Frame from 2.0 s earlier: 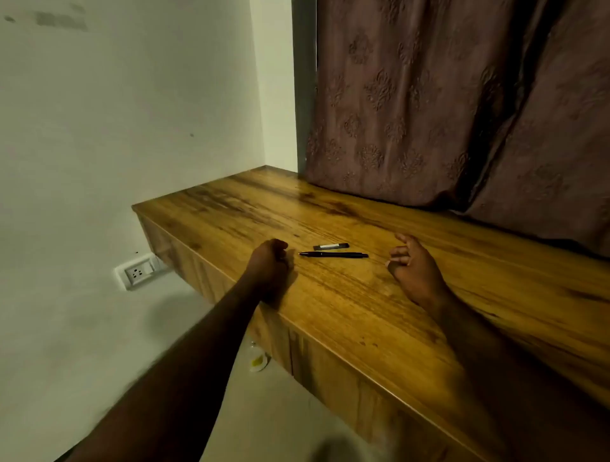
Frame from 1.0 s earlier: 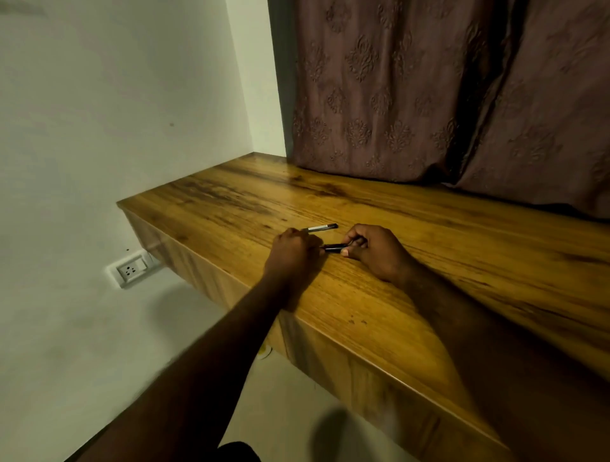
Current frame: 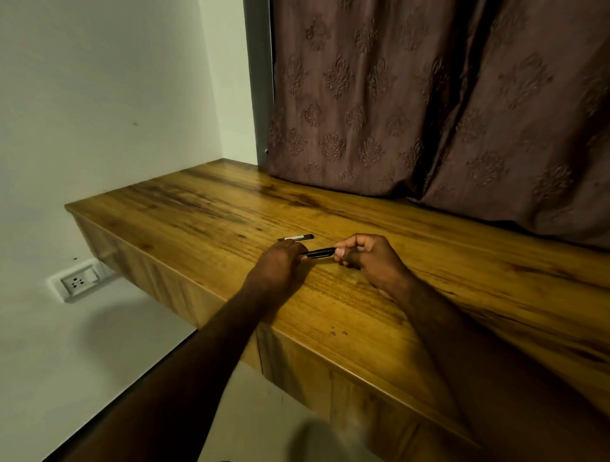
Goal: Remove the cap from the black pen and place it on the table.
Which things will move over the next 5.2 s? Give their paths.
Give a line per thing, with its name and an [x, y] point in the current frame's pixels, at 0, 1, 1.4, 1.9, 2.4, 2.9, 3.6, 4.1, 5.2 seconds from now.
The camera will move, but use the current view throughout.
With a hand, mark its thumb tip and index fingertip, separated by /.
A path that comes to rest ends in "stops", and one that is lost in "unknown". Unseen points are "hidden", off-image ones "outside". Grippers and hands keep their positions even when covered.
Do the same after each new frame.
black pen: [309, 254] [302, 255] [305, 250] [305, 250] [307, 250] [301, 253] [304, 252] [306, 258] [314, 266]
left hand: [312, 253]/[306, 259] [310, 256]/[305, 256] [318, 254]/[309, 246] [311, 258]/[308, 247] [300, 252]/[305, 242] [305, 258]/[300, 258] [307, 251]/[307, 251] [305, 263]/[303, 252] [270, 241]/[268, 233]
right hand: [338, 253]/[335, 248] [350, 249]/[343, 237] [361, 230]/[362, 245] [334, 247]/[334, 250] [339, 247]/[337, 251] [363, 252]/[364, 256] [375, 234]/[370, 236] [323, 256]/[318, 251] [390, 225]/[374, 229]

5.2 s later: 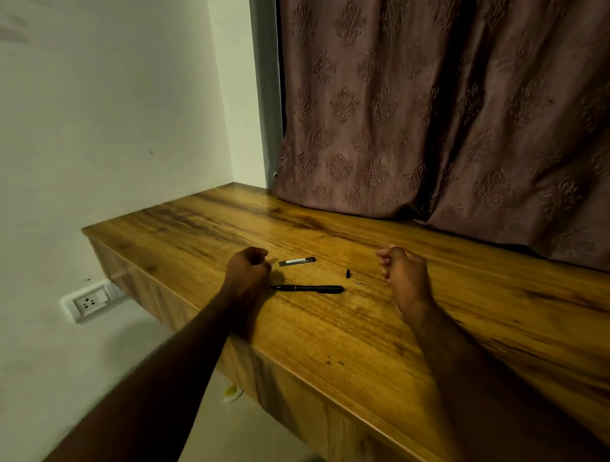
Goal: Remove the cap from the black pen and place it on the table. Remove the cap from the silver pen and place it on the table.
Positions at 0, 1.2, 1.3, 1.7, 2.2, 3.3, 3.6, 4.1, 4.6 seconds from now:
silver pen (slim lead tube): [297, 261] [280, 252] [291, 260] [327, 284] [336, 297] stops
dark cap of the silver pen: [311, 259] [288, 239] [301, 248] [342, 277] [353, 290] [353, 292] hidden hidden hidden
left hand: [271, 264]/[269, 256] [270, 266]/[272, 271] [280, 274]/[282, 277] [313, 295]/[314, 296] [335, 313]/[325, 303] [345, 299]/[336, 291] [341, 296]/[331, 290] [343, 294]/[330, 290] [339, 295]/[335, 287]
right hand: [391, 249]/[375, 252] [374, 248]/[364, 266] [365, 253]/[358, 274] [363, 265]/[354, 293] [357, 279]/[352, 293] [355, 284]/[356, 293] [362, 282]/[362, 292] [379, 292]/[371, 295] [371, 279]/[368, 286]

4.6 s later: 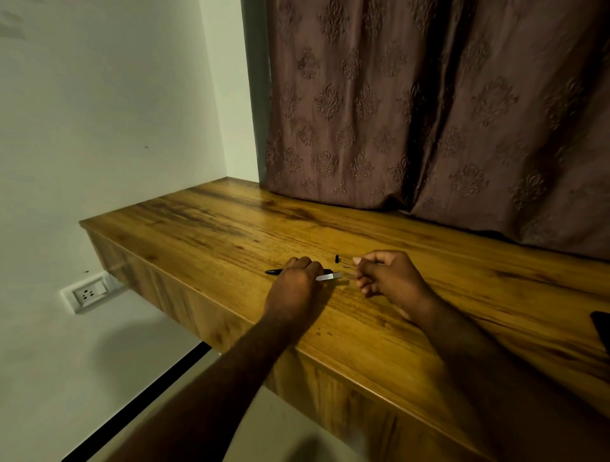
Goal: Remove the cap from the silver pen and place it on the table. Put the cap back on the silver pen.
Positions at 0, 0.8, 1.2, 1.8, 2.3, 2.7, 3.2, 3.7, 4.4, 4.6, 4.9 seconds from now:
silver pen (slim lead tube): [325, 277] [321, 269] [320, 269] [318, 270] [318, 268] [316, 268] [307, 263] [308, 257] [312, 256] stops
left hand: [328, 276]/[324, 269] [315, 276]/[319, 269] [314, 274]/[318, 267] [307, 278]/[316, 265] [305, 277]/[313, 263] [305, 275]/[313, 262] [296, 264]/[305, 259] [305, 261]/[306, 256] [312, 261]/[310, 257] stops
right hand: [357, 261]/[354, 267] [333, 274]/[330, 274] [334, 272]/[330, 274] [340, 264]/[330, 275] [337, 271]/[330, 274] [338, 272]/[333, 276] [354, 262]/[349, 265] [373, 256]/[370, 262] [350, 254]/[354, 262] [350, 261]/[354, 270] [345, 263]/[350, 271]

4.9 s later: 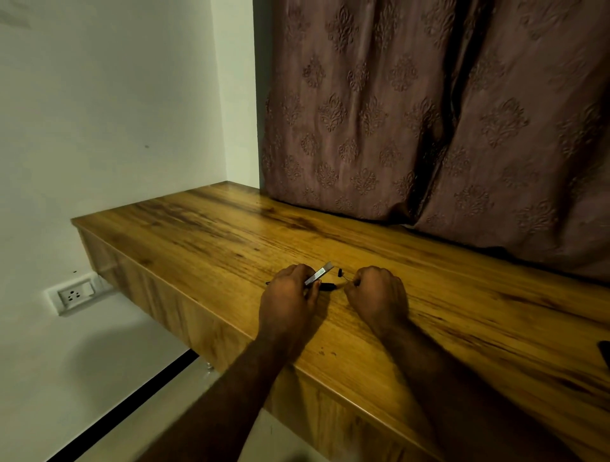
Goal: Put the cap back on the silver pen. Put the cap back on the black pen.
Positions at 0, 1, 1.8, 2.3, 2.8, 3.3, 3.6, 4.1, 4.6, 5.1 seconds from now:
black pen: [303, 286] [303, 286] [303, 286] [303, 286] [303, 286] [303, 286] [303, 286] [303, 286] [306, 282] [303, 272]
silver pen (slim lead tube): [317, 274] [318, 281] [318, 283] [323, 281] [256, 257] [276, 257] stops
dark cap of the silver pen: hidden hidden [335, 279] [339, 278] [267, 248] [287, 253] stops
left hand: [317, 279]/[314, 276] [309, 284]/[317, 282] [307, 284]/[314, 280] [311, 283]/[317, 278] [252, 268]/[255, 266] [274, 263]/[270, 262] [250, 240]/[252, 247] [254, 262]/[253, 271] [306, 279]/[302, 281] [309, 273]/[297, 276]
right hand: [348, 278]/[353, 287] [347, 270]/[346, 268] [341, 279]/[334, 273] [341, 281]/[333, 270] [334, 281]/[331, 278] [337, 272]/[333, 275] [351, 260]/[346, 266] [382, 254]/[377, 272] [351, 271]/[353, 277] [347, 280]/[351, 281]

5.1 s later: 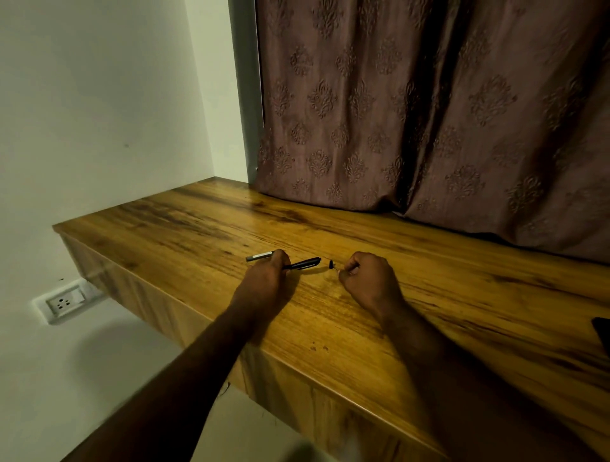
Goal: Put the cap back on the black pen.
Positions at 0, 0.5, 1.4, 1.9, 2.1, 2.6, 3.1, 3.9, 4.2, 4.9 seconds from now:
black pen: [292, 267] [289, 256] [302, 247] [308, 249] [305, 248] [322, 262] stops
left hand: [299, 267]/[287, 270] [298, 260]/[292, 260] [309, 256]/[310, 265] [315, 259]/[316, 270] [313, 254]/[315, 266] [327, 262]/[330, 272] stops
right hand: [339, 272]/[344, 272] [353, 261]/[353, 269] [330, 264]/[328, 270] [325, 271]/[324, 275] [328, 271]/[327, 273] [361, 250]/[360, 246] [356, 252]/[353, 249] [355, 253]/[353, 251] [355, 254]/[352, 252] [358, 260]/[346, 247]

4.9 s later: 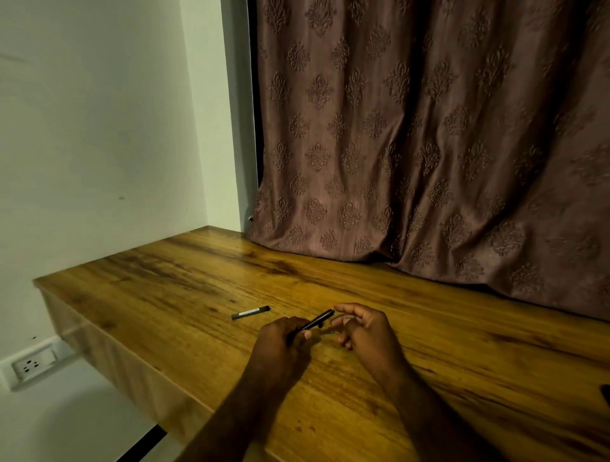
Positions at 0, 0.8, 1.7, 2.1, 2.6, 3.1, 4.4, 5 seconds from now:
black pen: [311, 325] [291, 315] [304, 320] stops
left hand: [315, 326]/[318, 332] [282, 320]/[289, 315] [299, 327]/[304, 320] [295, 330]/[303, 318] [300, 329]/[304, 318] [296, 330]/[302, 319] [306, 326]/[307, 323] [299, 327]/[305, 321]
right hand: [346, 318]/[334, 305] [328, 327]/[326, 328] [336, 315]/[333, 309] [336, 317]/[330, 314] [335, 319]/[331, 316] [335, 315]/[330, 314] [332, 308]/[335, 325] [333, 310]/[333, 320]

